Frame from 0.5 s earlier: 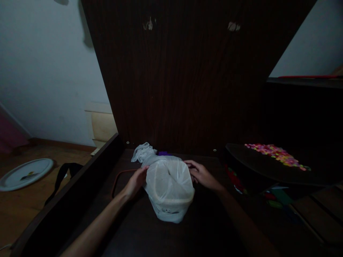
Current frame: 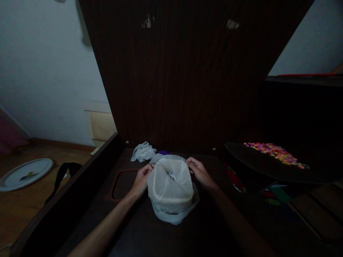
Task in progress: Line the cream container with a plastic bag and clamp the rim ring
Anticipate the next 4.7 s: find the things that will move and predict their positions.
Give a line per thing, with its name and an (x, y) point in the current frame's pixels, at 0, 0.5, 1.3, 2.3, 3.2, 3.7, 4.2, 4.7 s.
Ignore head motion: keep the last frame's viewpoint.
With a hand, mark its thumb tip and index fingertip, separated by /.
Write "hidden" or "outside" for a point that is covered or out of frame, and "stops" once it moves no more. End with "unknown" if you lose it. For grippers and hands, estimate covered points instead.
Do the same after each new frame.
white plastic bag: (171, 188) (170, 189) (172, 195) (172, 188) (172, 194) (171, 198) stops
left hand: (156, 168)/(150, 175) (146, 183)/(139, 190) (153, 210)/(159, 207) (160, 164)/(164, 154) (150, 172)/(149, 180) (146, 168)/(145, 169) (152, 184)/(151, 193) (144, 183)/(147, 179)
right hand: (184, 161)/(186, 167) (184, 155)/(184, 158) (187, 164)/(189, 173) (194, 179)/(202, 186) (193, 171)/(199, 180) (192, 170)/(193, 173) (187, 161)/(187, 165) (196, 170)/(194, 164)

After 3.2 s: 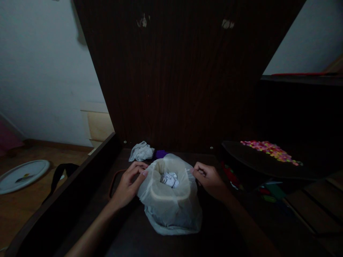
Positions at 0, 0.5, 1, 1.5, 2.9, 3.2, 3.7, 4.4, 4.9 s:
white plastic bag: (170, 193) (169, 197) (170, 197) (169, 198) (170, 187) (170, 186) (169, 186) (169, 183) (170, 182)
left hand: (148, 171)/(147, 179) (143, 167)/(143, 168) (149, 183)/(149, 192) (141, 182)/(145, 178) (147, 201)/(149, 182) (152, 196)/(153, 183) (150, 190)/(142, 196) (150, 176)/(148, 183) (151, 173)/(153, 165)
right hand: (190, 170)/(196, 178) (189, 169)/(191, 172) (184, 160)/(185, 164) (193, 169)/(192, 162) (190, 190)/(183, 183) (191, 179)/(183, 180) (190, 184)/(191, 181) (188, 171)/(188, 179) (189, 167)/(188, 162)

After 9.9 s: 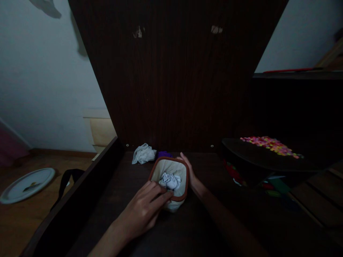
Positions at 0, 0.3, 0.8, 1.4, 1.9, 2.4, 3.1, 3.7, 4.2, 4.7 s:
white plastic bag: (172, 183) (172, 183) (171, 184) (171, 184) (171, 184) (172, 184) (176, 188) stops
left hand: (162, 201)/(175, 194) (166, 204)/(176, 196) (164, 187)/(162, 163) (164, 188)/(161, 162) (164, 189)/(162, 163) (170, 192)/(162, 162) (191, 200)/(187, 164) (191, 201)/(190, 168) stops

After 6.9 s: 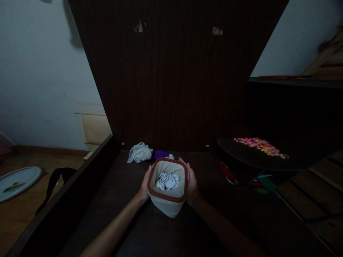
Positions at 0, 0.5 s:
right hand: (186, 162)/(177, 158) (176, 153)/(173, 161)

